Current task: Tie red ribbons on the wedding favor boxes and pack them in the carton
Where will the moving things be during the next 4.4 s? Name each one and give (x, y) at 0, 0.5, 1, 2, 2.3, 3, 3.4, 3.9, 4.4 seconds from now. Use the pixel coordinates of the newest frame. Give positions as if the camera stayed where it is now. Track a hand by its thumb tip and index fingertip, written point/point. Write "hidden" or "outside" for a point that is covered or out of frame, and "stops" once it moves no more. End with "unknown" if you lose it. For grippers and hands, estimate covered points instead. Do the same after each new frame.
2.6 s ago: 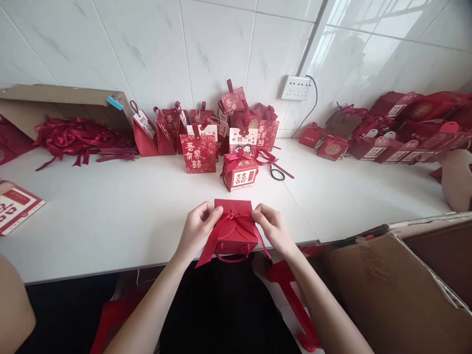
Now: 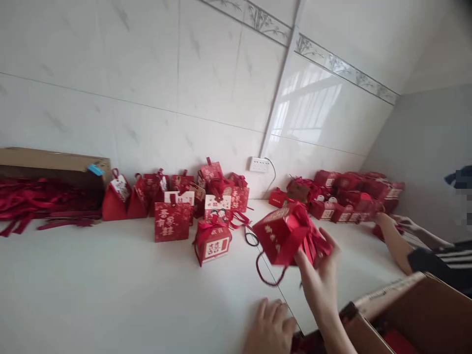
red favor box with gold medallion and ribbon bow: (286, 236) (267, 214) (256, 201) stops
red favor box with double-happiness label and ribbon bow: (212, 242) (212, 242) (212, 242) (209, 317) (209, 321) (222, 326) (217, 329) (219, 329) (224, 327)
right hand: (296, 242)/(315, 229) (258, 214)/(273, 211) (243, 201)/(246, 200) (238, 304)/(244, 321) (235, 321)/(237, 320) outside (236, 303)/(249, 325) (241, 301)/(251, 319) (265, 297)/(266, 311)

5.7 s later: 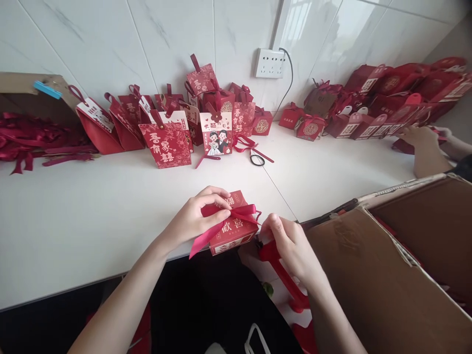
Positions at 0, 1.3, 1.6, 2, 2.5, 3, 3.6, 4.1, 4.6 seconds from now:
red favor box with double-happiness label and ribbon bow: (231, 223) (229, 223) (229, 222) (232, 222) (232, 223) (266, 229) outside outside outside
left hand: (230, 210)/(231, 212) (206, 205)/(193, 227) (207, 207)/(194, 231) (207, 208)/(200, 230) (214, 207)/(208, 216) (242, 232)/(242, 239) (414, 264)/(419, 250) (405, 264)/(417, 259) (396, 264)/(418, 259)
right hand: (268, 214)/(271, 239) (245, 188)/(260, 208) (247, 198)/(256, 216) (255, 201)/(259, 218) (236, 252)/(247, 189) (260, 246)/(316, 217) unknown

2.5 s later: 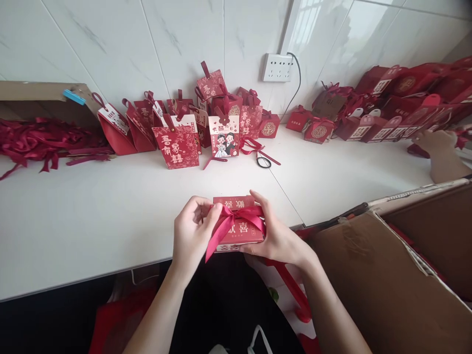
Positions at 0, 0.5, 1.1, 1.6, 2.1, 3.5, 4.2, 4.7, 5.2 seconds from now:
red favor box with double-happiness label and ribbon bow: (238, 223) (272, 229) outside outside outside hidden hidden hidden hidden
red favor box with double-happiness label and ribbon bow: hidden hidden hidden hidden hidden (135, 148) (135, 155) (153, 202) (209, 217)
left hand: (221, 206)/(215, 215) (247, 231)/(248, 238) (429, 273)/(435, 258) (420, 272)/(434, 268) (410, 272)/(434, 269) (213, 186)/(219, 187) (200, 182)/(204, 183) (209, 257)/(217, 263) (203, 214)/(203, 200)
right hand: (241, 252)/(253, 190) (265, 247)/(322, 218) unknown

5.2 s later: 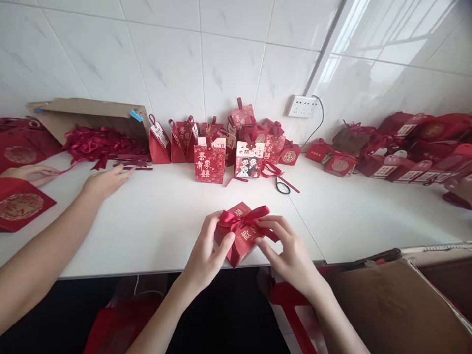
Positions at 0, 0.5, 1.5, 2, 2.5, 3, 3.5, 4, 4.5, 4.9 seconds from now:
red favor box with double-happiness label and ribbon bow: (238, 233) (242, 240) (245, 240) (247, 237) (246, 238) (243, 238) (244, 240) (240, 241) (246, 239) (248, 239)
left hand: (229, 230)/(230, 216) (224, 235)/(225, 244) (237, 225)/(235, 229) (239, 222)/(236, 228) (241, 224)/(238, 226) (227, 220)/(218, 236) (223, 224)/(216, 243) (227, 225)/(217, 238) (233, 219)/(235, 220) (242, 226)/(242, 227)
right hand: (260, 237)/(256, 227) (252, 255)/(253, 234) (242, 265)/(233, 264) (242, 273)/(230, 274) (261, 216)/(262, 225) (255, 217)/(266, 235) (263, 220)/(272, 239) (227, 259)/(236, 223) (249, 268)/(240, 269) (288, 262)/(277, 262)

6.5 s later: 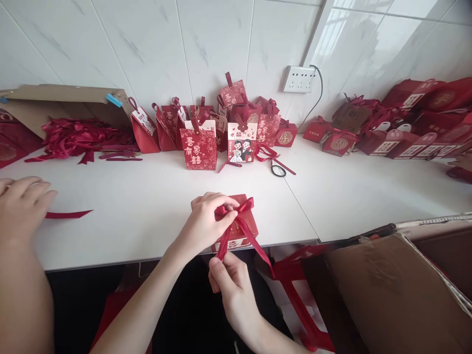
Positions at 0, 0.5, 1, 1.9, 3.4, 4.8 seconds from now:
left hand: (233, 210)/(238, 209) (218, 197)/(214, 192) (216, 206)/(203, 222) (213, 211)/(205, 229) (210, 210)/(203, 230) (220, 206)/(216, 213)
right hand: (210, 256)/(211, 281) (295, 214)/(293, 255) (239, 201)/(255, 214) (246, 210)/(255, 224) (253, 207)/(253, 223) (231, 257)/(217, 260)

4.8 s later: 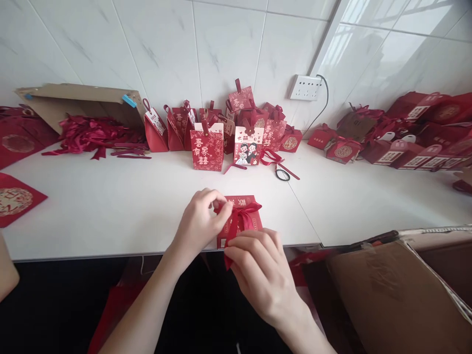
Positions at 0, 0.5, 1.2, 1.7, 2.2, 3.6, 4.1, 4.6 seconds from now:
red favor box with double-happiness label and ribbon bow: (240, 221) (240, 224) (240, 223) (239, 222) (237, 227) (237, 230) (240, 231) (245, 229)
left hand: (227, 204)/(224, 211) (230, 210)/(226, 218) (231, 215)/(230, 223) (232, 220)/(230, 222) (227, 235)/(230, 239) (226, 201)/(217, 206) (223, 202)/(218, 217) (231, 204)/(223, 210)
right hand: (239, 252)/(225, 253) (232, 264)/(222, 267) (234, 269)/(229, 273) (250, 216)/(242, 209) (244, 216)/(234, 213) (258, 191)/(268, 217) (260, 208)/(266, 221) (255, 245)/(255, 193)

